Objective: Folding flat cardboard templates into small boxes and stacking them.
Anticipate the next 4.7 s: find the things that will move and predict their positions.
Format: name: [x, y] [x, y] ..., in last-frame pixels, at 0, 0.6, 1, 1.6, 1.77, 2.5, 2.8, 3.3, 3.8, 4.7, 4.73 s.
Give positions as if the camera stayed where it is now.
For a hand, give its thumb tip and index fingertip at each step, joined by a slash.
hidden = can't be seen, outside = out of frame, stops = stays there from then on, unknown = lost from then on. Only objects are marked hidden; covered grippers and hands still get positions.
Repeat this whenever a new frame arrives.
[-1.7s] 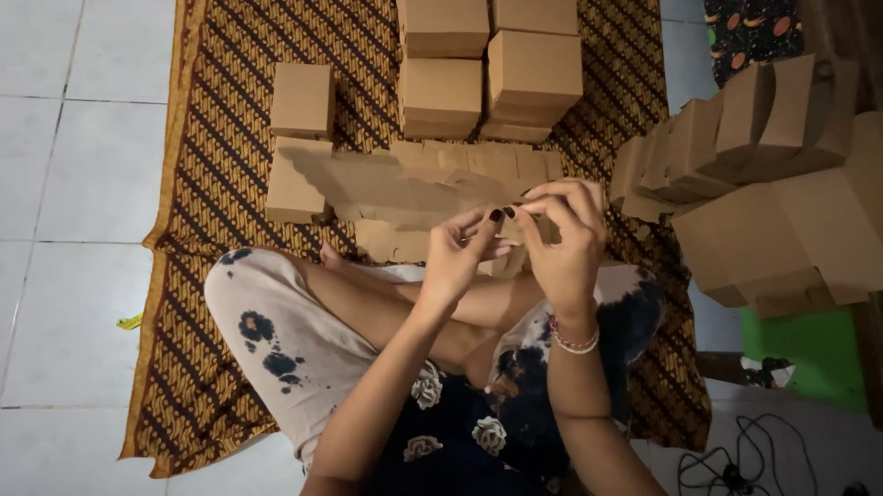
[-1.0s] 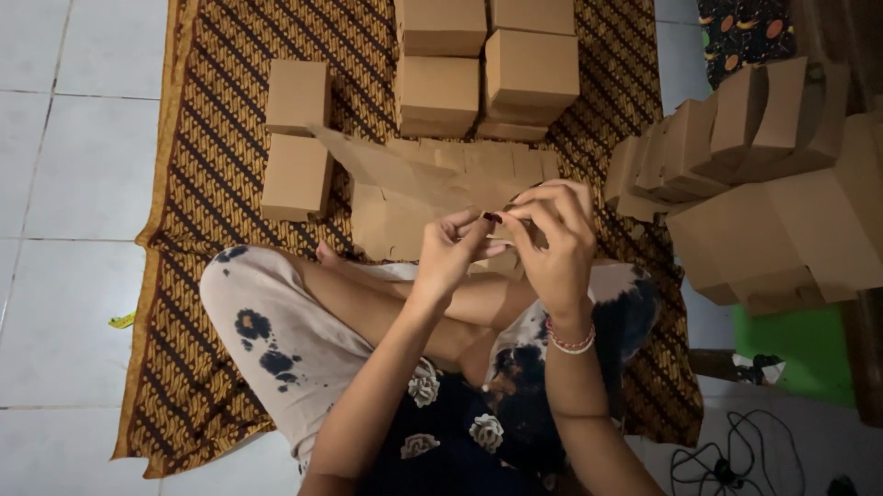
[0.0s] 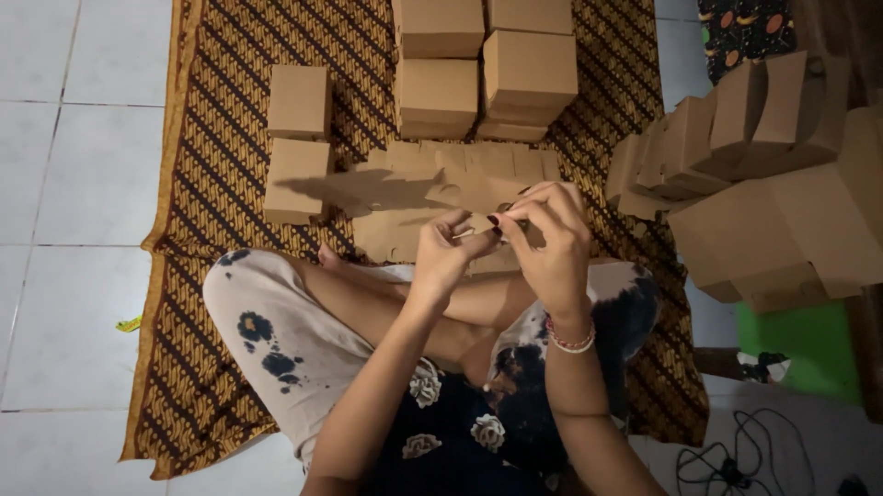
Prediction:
brown cardboard box template with scalloped flap: [435, 197] [435, 193] [431, 194] [433, 209] [437, 211] [455, 252] [464, 258] [450, 238] [445, 224] [435, 235] [436, 235]
left hand: [495, 236]/[486, 221] [475, 216]/[483, 215] [464, 215]/[472, 226] [484, 233]/[492, 243] [489, 241]/[497, 244] [434, 234]/[468, 217] [402, 217]/[448, 231] [424, 230]/[422, 217] [449, 240]/[440, 229] [406, 254]/[425, 233] [422, 255]/[432, 236]
right hand: [492, 210]/[507, 220] [501, 211]/[499, 213] [501, 215]/[499, 218] [487, 242]/[476, 208] [484, 234]/[466, 224] [509, 221]/[505, 222] [512, 236]/[501, 240] [515, 222]/[510, 224] [479, 214]/[479, 213] [463, 213]/[461, 215] [463, 214]/[461, 215]

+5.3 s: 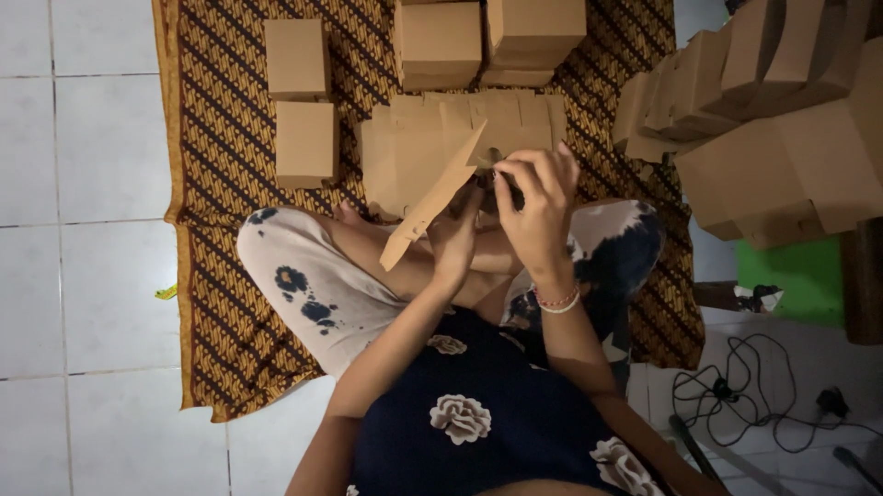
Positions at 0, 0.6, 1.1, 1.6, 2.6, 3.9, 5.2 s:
left hand: [487, 189]/[475, 190] [438, 202]/[456, 181] [438, 203]/[457, 178] [479, 175]/[439, 173] [494, 187]/[489, 195] [472, 181]/[471, 160] [478, 187]/[477, 166]
right hand: [497, 167]/[497, 170] [493, 172]/[491, 177] [492, 178]/[496, 184] [498, 188]/[492, 174] [497, 167]/[498, 168] [523, 153]/[525, 156] [504, 169]/[504, 167]

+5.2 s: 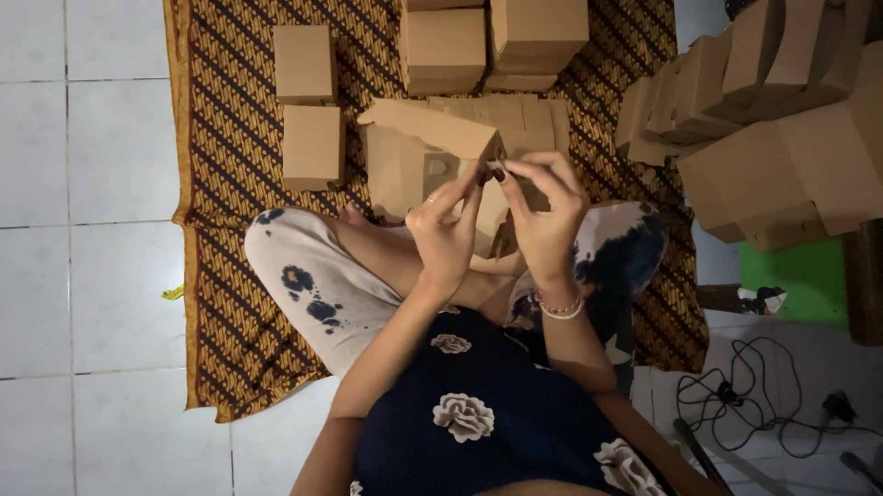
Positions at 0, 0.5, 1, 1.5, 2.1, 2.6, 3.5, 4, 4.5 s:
brown cardboard box template with scalloped flap: [469, 168] [465, 167] [464, 166] [486, 182] [507, 176] [457, 170] [462, 179] [462, 189] [462, 189]
left hand: [477, 183]/[476, 162] [488, 185]/[486, 159] [499, 191]/[495, 153] [454, 174]/[480, 164] [436, 170]/[447, 163] [491, 213]/[477, 222] [511, 210]/[501, 201] [506, 203]/[517, 196] [497, 193]/[506, 192]
right hand: [503, 166]/[503, 164] [506, 163]/[507, 170] [500, 167]/[501, 165] [555, 161]/[557, 164] [591, 167]/[597, 170] [577, 170]/[571, 145] [495, 176]/[512, 180] [509, 170]/[521, 176] [508, 180]/[516, 186]

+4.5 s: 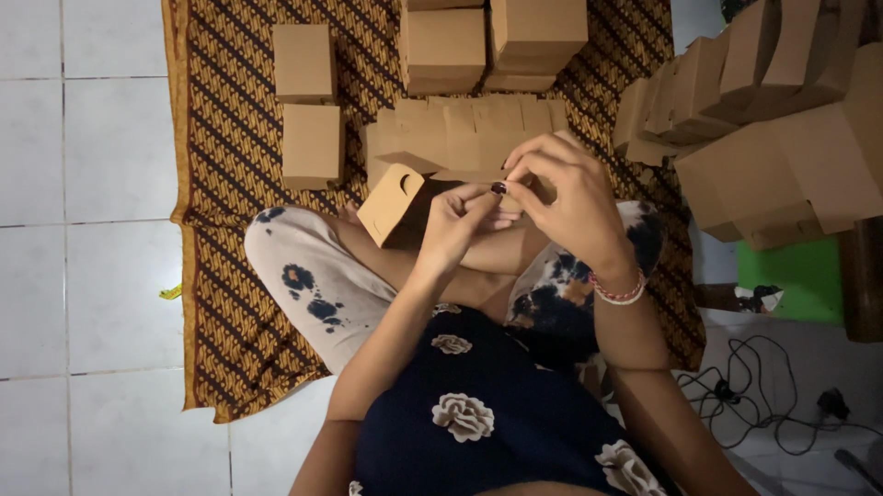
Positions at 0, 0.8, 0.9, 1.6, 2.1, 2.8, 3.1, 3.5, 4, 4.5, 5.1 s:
brown cardboard box template with scalloped flap: [462, 189] [461, 186] [461, 185] [461, 183] [458, 183] [465, 189] [475, 186] [465, 179] [452, 170] [450, 170] [445, 167]
left hand: [497, 193]/[506, 192] [497, 194]/[500, 192] [496, 194]/[500, 192] [487, 192]/[491, 191] [470, 184]/[483, 189] [463, 168]/[484, 174] [421, 168]/[454, 170] [399, 164]/[424, 169] [414, 165]/[438, 173] [427, 175]/[450, 188] [410, 166]/[434, 179]
right hand: [509, 180]/[516, 186] [502, 182]/[510, 188] [502, 183]/[510, 188] [502, 176]/[505, 183] [500, 181]/[504, 182] [506, 165]/[512, 168] [531, 156]/[535, 165] [545, 176]/[545, 192] [511, 185]/[520, 172] [516, 159]/[502, 130] [508, 162]/[484, 161]

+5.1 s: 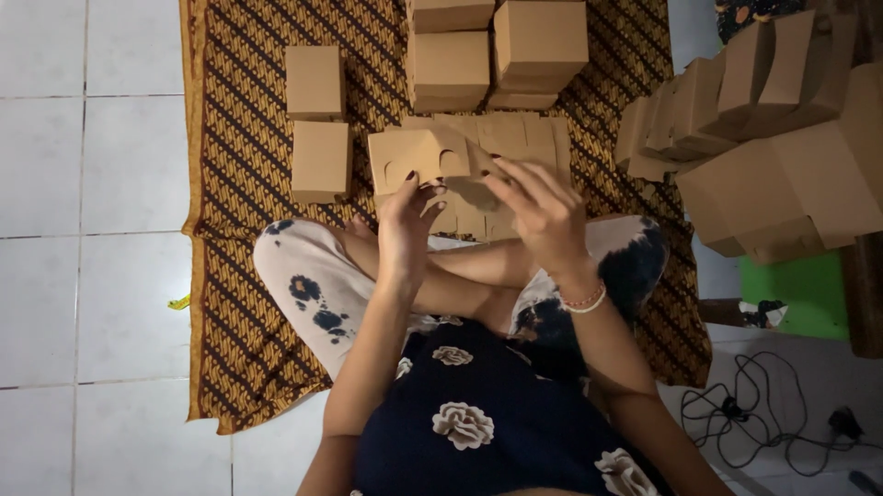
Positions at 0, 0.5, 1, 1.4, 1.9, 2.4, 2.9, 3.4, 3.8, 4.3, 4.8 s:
brown cardboard box template with scalloped flap: [448, 179] [453, 178] [466, 191] [472, 192] [468, 189] [465, 190] [465, 188] [463, 186] [449, 182] [454, 197] [485, 203]
left hand: [415, 178]/[438, 190] [440, 181]/[461, 186] [465, 179]/[470, 220] [493, 208]/[469, 187] [473, 201]/[447, 173] [470, 201]/[449, 175] [469, 201]/[446, 181] [468, 195]/[450, 179] [455, 190]/[425, 171] [387, 169]/[409, 181] [406, 178]/[429, 185]
right hand: [509, 175]/[486, 174] [482, 188]/[478, 181] [491, 172]/[493, 171] [497, 168]/[496, 170] [502, 166]/[501, 168] [500, 173]/[499, 177] [498, 175]/[498, 179] [495, 181]/[491, 179] [481, 200]/[477, 180] [539, 205]/[530, 169] [568, 235]/[531, 205]

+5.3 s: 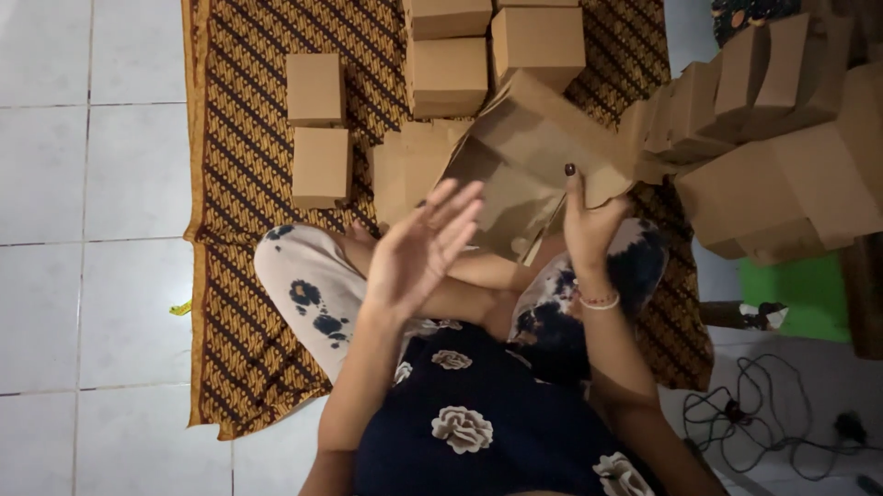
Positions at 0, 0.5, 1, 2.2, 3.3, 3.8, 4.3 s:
brown cardboard box template with scalloped flap: [531, 172] [524, 176] [514, 185] [483, 189] [471, 197] stops
left hand: [422, 203]/[453, 174] [393, 212]/[389, 148] [438, 269]/[429, 156] [407, 183]/[421, 167] [414, 182]/[409, 168] [414, 181]/[410, 170] [417, 182]/[414, 175]
right hand: [571, 180]/[586, 167] [558, 174]/[580, 161] [551, 191]/[582, 170] [539, 235]/[563, 169] [517, 257]/[515, 215] [523, 252]/[507, 242] [528, 265]/[496, 229]

